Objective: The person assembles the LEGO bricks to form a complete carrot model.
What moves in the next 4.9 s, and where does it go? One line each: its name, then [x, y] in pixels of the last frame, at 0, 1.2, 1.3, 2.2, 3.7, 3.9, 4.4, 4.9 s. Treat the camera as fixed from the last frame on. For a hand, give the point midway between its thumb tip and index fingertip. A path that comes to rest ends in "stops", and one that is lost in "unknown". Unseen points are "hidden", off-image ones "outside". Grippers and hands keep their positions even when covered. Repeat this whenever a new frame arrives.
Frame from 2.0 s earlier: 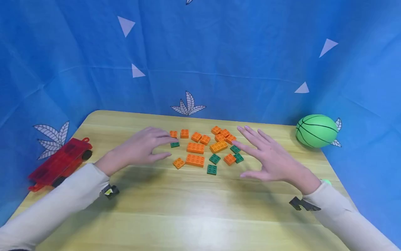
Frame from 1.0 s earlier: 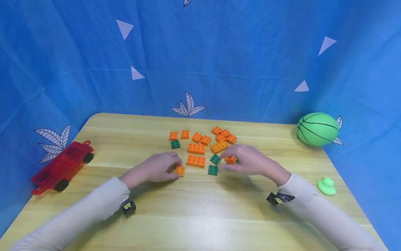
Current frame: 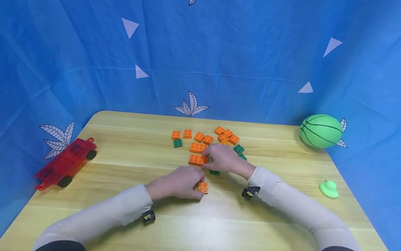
small light-orange square brick: [202, 188] [213, 188] [213, 188] [213, 188] [213, 188] [213, 188] hidden hidden
long orange brick: [197, 160] [218, 150] [221, 150] [214, 170] [213, 184] stops
left hand: [203, 189] [211, 183] [209, 177] [212, 171] [212, 186] stops
right hand: [203, 162] [223, 152] [224, 153] [218, 172] [218, 188] stops

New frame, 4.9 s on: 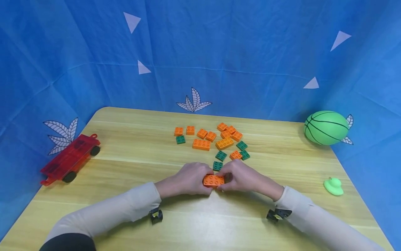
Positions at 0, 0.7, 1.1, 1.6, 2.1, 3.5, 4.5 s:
left hand: [214, 184] [213, 185] [212, 185] [213, 183] [213, 184] [207, 145] [202, 145]
right hand: [219, 184] [221, 185] [221, 185] [221, 185] [221, 185] [214, 177] [211, 176]

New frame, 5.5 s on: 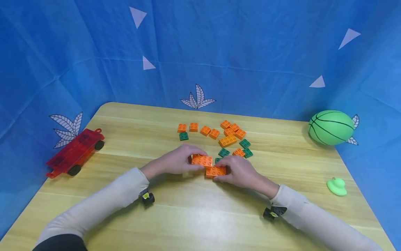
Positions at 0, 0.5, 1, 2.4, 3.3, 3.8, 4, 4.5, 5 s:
long orange brick: [202, 160] [205, 165] [206, 166] stops
left hand: [208, 162] [210, 167] [211, 169] [212, 171] stops
right hand: [214, 173] [215, 173] [216, 174] [219, 176] [219, 176] [218, 176] [218, 176] [225, 156] [227, 142]

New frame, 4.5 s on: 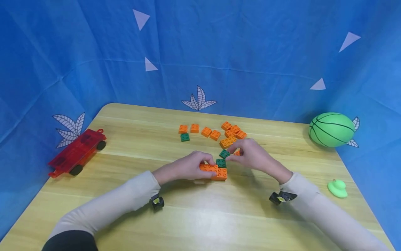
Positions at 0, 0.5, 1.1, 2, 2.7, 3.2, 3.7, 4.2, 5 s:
long yellow-orange brick: [228, 142] [229, 142] [228, 142] [237, 136] [236, 161] [232, 166] [229, 168] stops
right hand: [226, 156] [228, 143] [224, 144] [232, 138] [230, 164] [225, 168] [223, 171] stops

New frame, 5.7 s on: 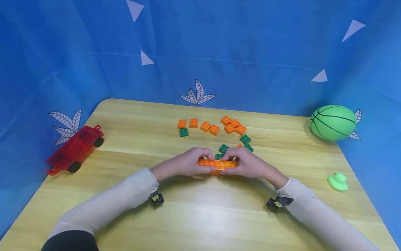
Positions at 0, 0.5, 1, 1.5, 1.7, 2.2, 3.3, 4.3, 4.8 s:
small orange square brick: [182, 124] [182, 124] [182, 124] [182, 124] [182, 124] [182, 124] [176, 124] [199, 157] [201, 161]
left hand: [216, 167] [215, 168] [216, 168] [215, 165] [206, 142] [185, 122] [181, 124] [203, 159] [205, 164]

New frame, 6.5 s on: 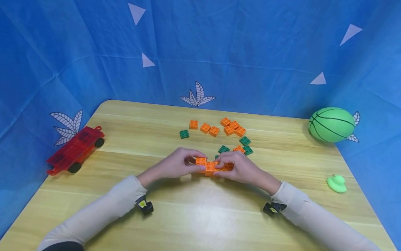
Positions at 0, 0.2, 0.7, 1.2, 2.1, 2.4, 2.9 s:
long orange brick: [211, 174] [211, 174] [211, 174] [211, 174] [211, 174] [216, 174] [222, 174]
left hand: [208, 164] [209, 165] [208, 165] [208, 165] [209, 164] [210, 161] [224, 168]
right hand: [217, 174] [217, 174] [217, 174] [217, 174] [217, 173] [227, 155] [241, 130]

